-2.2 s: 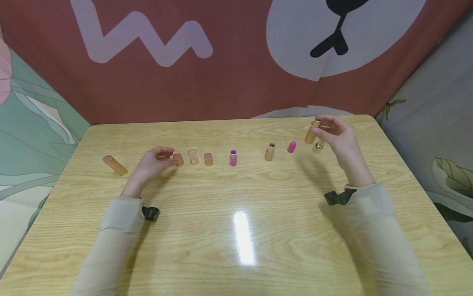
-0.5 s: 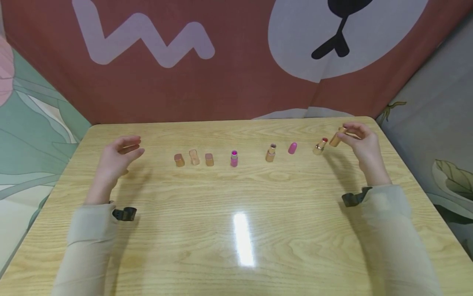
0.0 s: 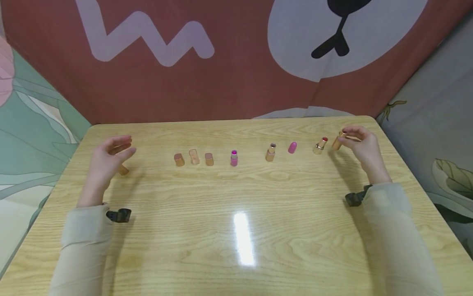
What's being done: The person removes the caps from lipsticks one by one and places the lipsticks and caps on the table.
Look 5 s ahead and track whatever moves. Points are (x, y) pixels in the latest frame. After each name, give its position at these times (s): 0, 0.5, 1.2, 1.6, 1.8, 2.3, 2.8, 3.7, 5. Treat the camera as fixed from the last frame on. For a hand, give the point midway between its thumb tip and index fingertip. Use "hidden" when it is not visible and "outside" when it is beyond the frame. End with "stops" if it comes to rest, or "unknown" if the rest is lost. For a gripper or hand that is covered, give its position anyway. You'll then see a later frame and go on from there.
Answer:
gold lipstick with red tip: (123, 171) (123, 171) (123, 171) (123, 171) (123, 171) (123, 171) (123, 170) (123, 170) (134, 161)
square rose-gold lipstick cap: (113, 162) (113, 162) (113, 162) (113, 162) (113, 162) (113, 162) (114, 162) (115, 162) (124, 153)
left hand: (135, 142) (123, 141) (104, 144) (101, 147) (100, 148) (107, 154) (112, 156) (114, 159) (122, 149)

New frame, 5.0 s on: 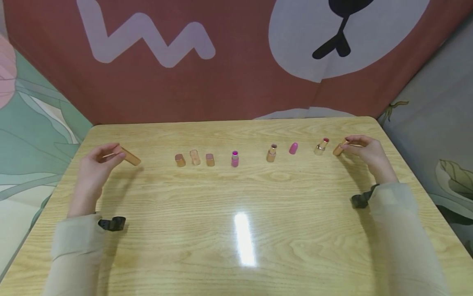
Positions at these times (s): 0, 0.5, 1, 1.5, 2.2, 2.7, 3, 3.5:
gold lipstick with red tip: (135, 161) (153, 159) (170, 159) (187, 163) (210, 170) (225, 173) (231, 174) (237, 174)
square rose-gold lipstick cap: (125, 154) (144, 151) (160, 150) (178, 155) (201, 162) (216, 164) (223, 168) (227, 168)
left hand: (123, 150) (141, 146) (159, 144) (177, 150) (200, 157) (215, 161) (220, 163) (225, 164)
right hand: (344, 141) (344, 141) (344, 141) (345, 141) (345, 142) (345, 142) (346, 140) (348, 126)

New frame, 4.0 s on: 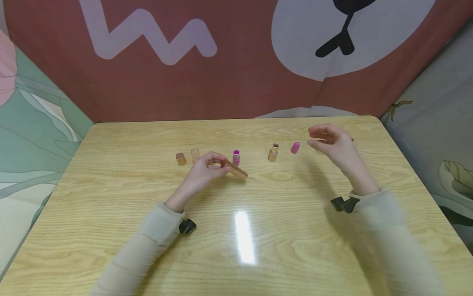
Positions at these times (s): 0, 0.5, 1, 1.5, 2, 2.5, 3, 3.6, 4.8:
gold lipstick with red tip: (243, 173) (245, 175) (249, 177) (251, 178) (250, 177) (251, 178) (252, 180) (253, 180) (256, 173)
square rose-gold lipstick cap: (234, 167) (236, 168) (239, 170) (242, 170) (243, 170) (244, 171) (245, 171) (243, 169) (232, 162)
left hand: (230, 165) (233, 166) (236, 167) (240, 167) (244, 168) (243, 167) (243, 167) (244, 166) (234, 158)
right hand: (311, 135) (284, 153) (265, 167) (255, 174) (251, 177) (250, 179) (251, 180) (248, 177) (259, 176)

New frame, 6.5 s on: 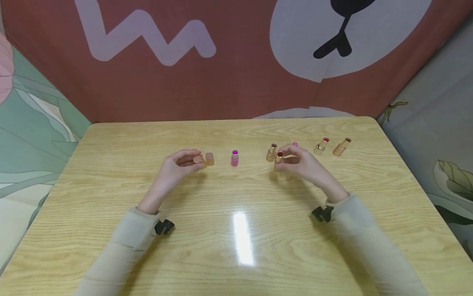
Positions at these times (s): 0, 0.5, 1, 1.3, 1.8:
gold lipstick with red tip: (279, 160) (284, 160) (288, 160) stops
square rose-gold lipstick cap: (200, 161) (196, 164) (194, 170) stops
left hand: (203, 159) (199, 164) (198, 167) stops
right hand: (279, 161) (285, 158) (290, 158) stops

